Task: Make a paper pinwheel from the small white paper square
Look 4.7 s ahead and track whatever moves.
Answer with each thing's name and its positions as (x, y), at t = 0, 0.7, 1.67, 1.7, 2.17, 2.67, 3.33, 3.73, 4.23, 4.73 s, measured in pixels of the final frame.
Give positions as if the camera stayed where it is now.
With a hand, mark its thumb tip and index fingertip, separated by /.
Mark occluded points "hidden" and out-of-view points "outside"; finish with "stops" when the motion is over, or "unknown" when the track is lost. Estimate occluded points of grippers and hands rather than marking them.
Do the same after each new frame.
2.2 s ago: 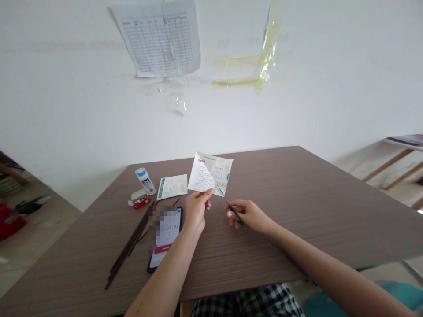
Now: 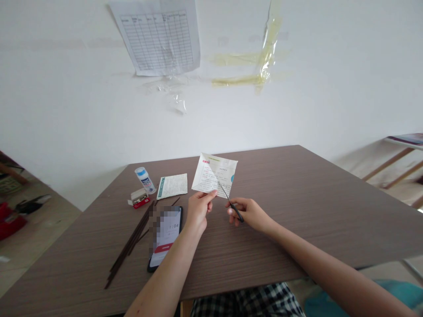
creased white printed paper square: (215, 175) (215, 176) (213, 176) (213, 176) (214, 180) (214, 179) (225, 190) (228, 179) (226, 180) (221, 178)
black-handled scissors: (231, 203) (230, 203) (230, 204) (230, 204) (233, 205) (251, 186) (249, 189) (253, 186) (245, 192) (242, 193)
left hand: (223, 188)/(213, 197) (222, 188)/(212, 195) (216, 187)/(210, 194) (216, 187)/(210, 194) (215, 185)/(207, 196) (214, 184)/(207, 192) (221, 190)/(214, 195) (230, 193)/(224, 194) (226, 190)/(220, 190) (227, 193)/(221, 193)
right hand: (222, 212)/(224, 210) (222, 214)/(224, 211) (223, 216)/(224, 212) (223, 216)/(224, 212) (225, 215)/(227, 213) (240, 190)/(242, 186) (238, 196)/(245, 190) (239, 190)/(248, 186) (232, 197)/(243, 189) (230, 198)/(240, 191)

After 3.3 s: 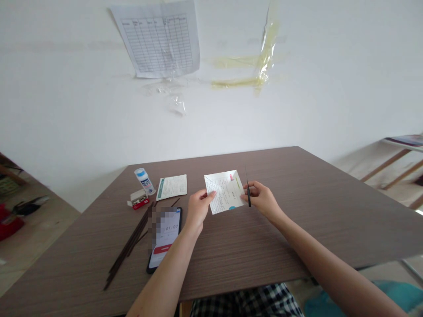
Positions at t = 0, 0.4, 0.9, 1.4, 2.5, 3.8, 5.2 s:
creased white printed paper square: (225, 191) (228, 180) (225, 181) (220, 178) (208, 174) (210, 173) (205, 171)
black-handled scissors: (249, 190) (252, 186) (244, 192) (242, 193) (228, 207) stops
left hand: (220, 190)/(214, 196) (230, 194)/(223, 195) (225, 191)/(220, 191) (227, 194)/(221, 194) (218, 187)/(211, 192) (218, 187)/(211, 191) (216, 184)/(208, 190)
right hand: (237, 197)/(244, 190) (239, 191)/(248, 186) (232, 198)/(242, 190) (230, 198)/(239, 192) (222, 212)/(224, 212) stops

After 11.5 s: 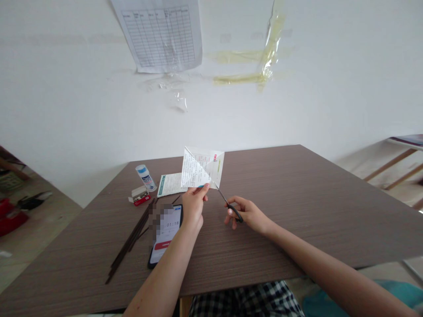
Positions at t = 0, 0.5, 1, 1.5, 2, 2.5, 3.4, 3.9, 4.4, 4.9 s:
left hand: (215, 181)/(207, 187) (213, 179)/(206, 188) (215, 180)/(208, 187) (219, 185)/(211, 189) (220, 183)/(209, 189) (220, 184)/(210, 189) (222, 188)/(214, 191) (221, 188)/(212, 190) (218, 185)/(207, 194) (218, 186)/(206, 195)

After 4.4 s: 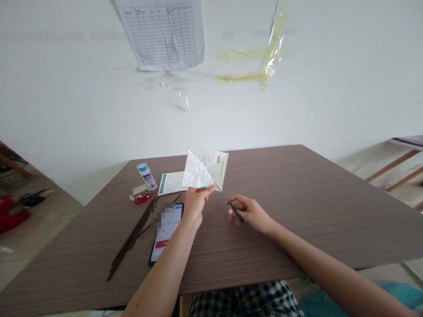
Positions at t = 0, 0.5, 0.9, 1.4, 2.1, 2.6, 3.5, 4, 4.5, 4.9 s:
creased white printed paper square: (206, 170) (205, 170) (210, 171) (212, 172) (214, 173) (213, 173) (202, 170) (223, 186) (228, 185) (230, 178)
black-handled scissors: (231, 204) (231, 204) (232, 203) (231, 202) (232, 201) (231, 200) (243, 198) (251, 183) (248, 187) (252, 184)
left hand: (219, 185)/(207, 193) (218, 185)/(206, 194) (222, 188)/(209, 195) (225, 189)/(211, 198) (229, 189)/(213, 199) (229, 188)/(213, 199) (208, 187)/(202, 187) (218, 199)/(214, 199) (220, 191)/(215, 194) (233, 196)/(228, 195)
right hand: (224, 212)/(226, 207) (224, 211)/(226, 207) (225, 210)/(227, 206) (224, 209)/(226, 205) (225, 208)/(227, 204) (225, 208)/(227, 204) (234, 203)/(234, 198) (243, 188)/(249, 180) (240, 193)/(247, 185) (240, 188)/(248, 182)

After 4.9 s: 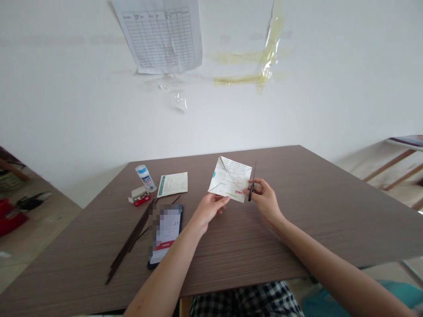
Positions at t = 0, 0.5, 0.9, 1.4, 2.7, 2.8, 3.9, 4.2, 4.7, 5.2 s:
creased white printed paper square: (231, 179) (229, 177) (222, 175) (207, 168) (209, 169) (209, 169) (209, 169) (209, 168) (204, 167) (203, 168)
black-handled scissors: (252, 185) (246, 190) (244, 191) (231, 204) stops
left hand: (234, 197)/(228, 196) (232, 194)/(227, 196) (228, 192)/(223, 195) (219, 182)/(212, 188) (221, 184)/(214, 188) (221, 184)/(214, 188) (221, 183)/(214, 189) (220, 183)/(213, 190) (217, 181)/(211, 186) (217, 181)/(211, 186)
right hand: (241, 189)/(249, 182) (235, 195)/(246, 187) (234, 194)/(244, 187) (225, 207)/(226, 208) (224, 210)/(225, 209) stops

